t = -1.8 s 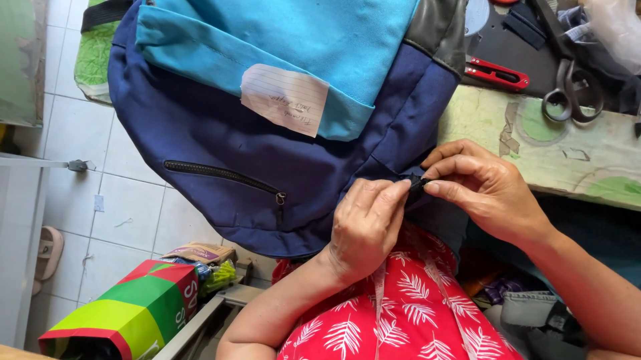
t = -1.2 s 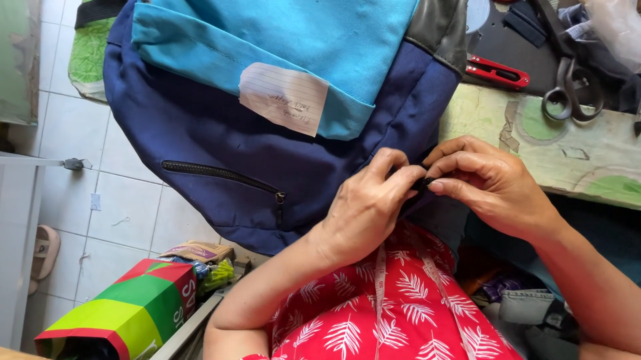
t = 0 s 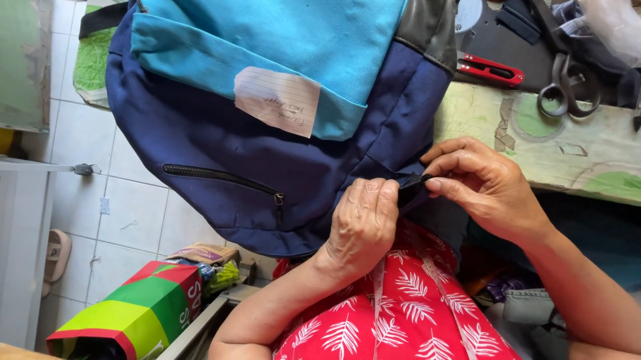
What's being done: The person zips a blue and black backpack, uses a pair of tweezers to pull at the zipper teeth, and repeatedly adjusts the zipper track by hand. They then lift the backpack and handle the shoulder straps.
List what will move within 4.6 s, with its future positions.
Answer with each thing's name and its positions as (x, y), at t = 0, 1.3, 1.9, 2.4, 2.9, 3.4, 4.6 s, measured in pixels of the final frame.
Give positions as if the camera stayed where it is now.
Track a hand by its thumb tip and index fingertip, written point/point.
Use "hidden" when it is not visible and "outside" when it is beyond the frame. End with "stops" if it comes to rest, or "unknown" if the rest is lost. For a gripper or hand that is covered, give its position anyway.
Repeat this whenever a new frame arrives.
left hand: (392, 191)/(395, 184) (398, 190)/(405, 175) (413, 184)/(411, 179) (403, 184)/(416, 177) (398, 183)/(401, 171) (395, 185)/(394, 175) (397, 183)/(398, 178)

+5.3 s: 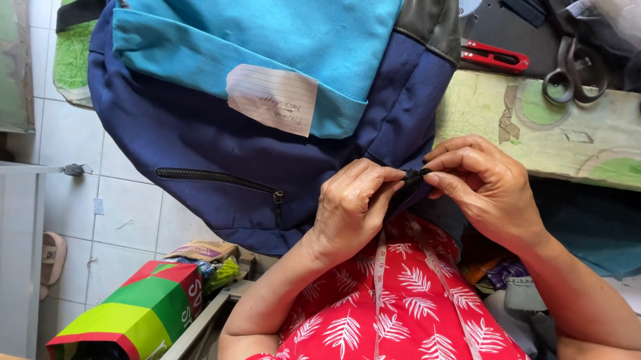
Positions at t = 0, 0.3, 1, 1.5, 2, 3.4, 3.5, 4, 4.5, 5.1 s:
left hand: (399, 180)/(400, 177) (399, 179)/(400, 177) (403, 179)/(405, 178) (405, 177)/(411, 169) (406, 175)/(406, 177) stops
right hand: (428, 177)/(428, 175) (428, 178)/(427, 174) (427, 180)/(425, 175) (425, 180)/(424, 173) (423, 179)/(423, 173) (412, 186)/(421, 165) (412, 185)/(421, 164) (411, 181)/(420, 164) (419, 180)/(421, 170) (416, 179)/(417, 171)

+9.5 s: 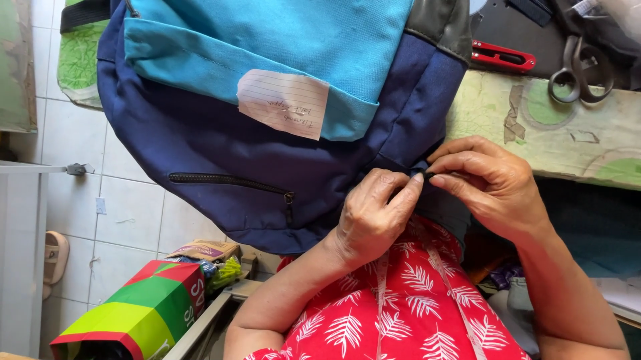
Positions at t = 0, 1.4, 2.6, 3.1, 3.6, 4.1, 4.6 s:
blue and black backpack: (283, 114) (285, 114) (286, 114) (285, 114) (284, 113) (287, 105) (288, 102)
right hand: (433, 178)/(431, 171) (426, 183)/(432, 172) (432, 180)/(432, 171) (431, 179)/(432, 175) (429, 178)/(430, 174) (432, 181)/(446, 171) (434, 182)/(438, 179)

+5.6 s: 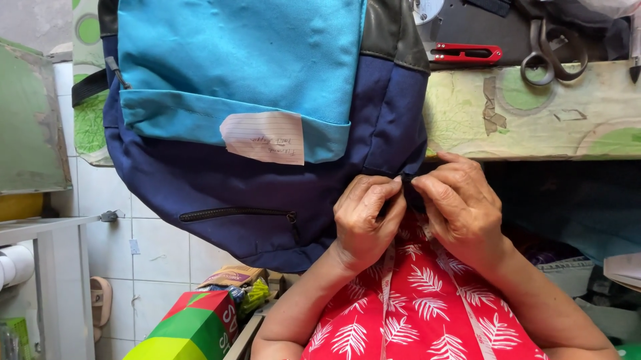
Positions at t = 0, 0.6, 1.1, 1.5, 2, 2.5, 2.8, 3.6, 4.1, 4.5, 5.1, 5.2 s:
left hand: (401, 181)/(402, 184) (399, 184)/(401, 189) (399, 186)/(401, 191) (396, 188)/(398, 186) (399, 192)/(398, 186) (398, 191)/(396, 189) stops

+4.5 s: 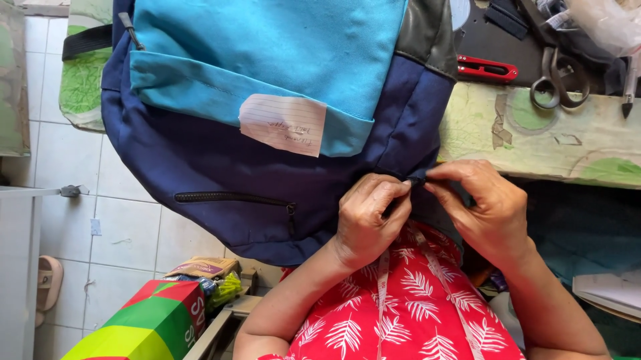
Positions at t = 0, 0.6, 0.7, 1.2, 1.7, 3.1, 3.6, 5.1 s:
left hand: (408, 188)/(406, 189) (408, 188)/(408, 190) (411, 189)/(410, 189) (411, 188)/(409, 191) (407, 190)/(409, 183) (416, 190)/(422, 180) (419, 183)/(418, 183) (411, 183)/(414, 187)

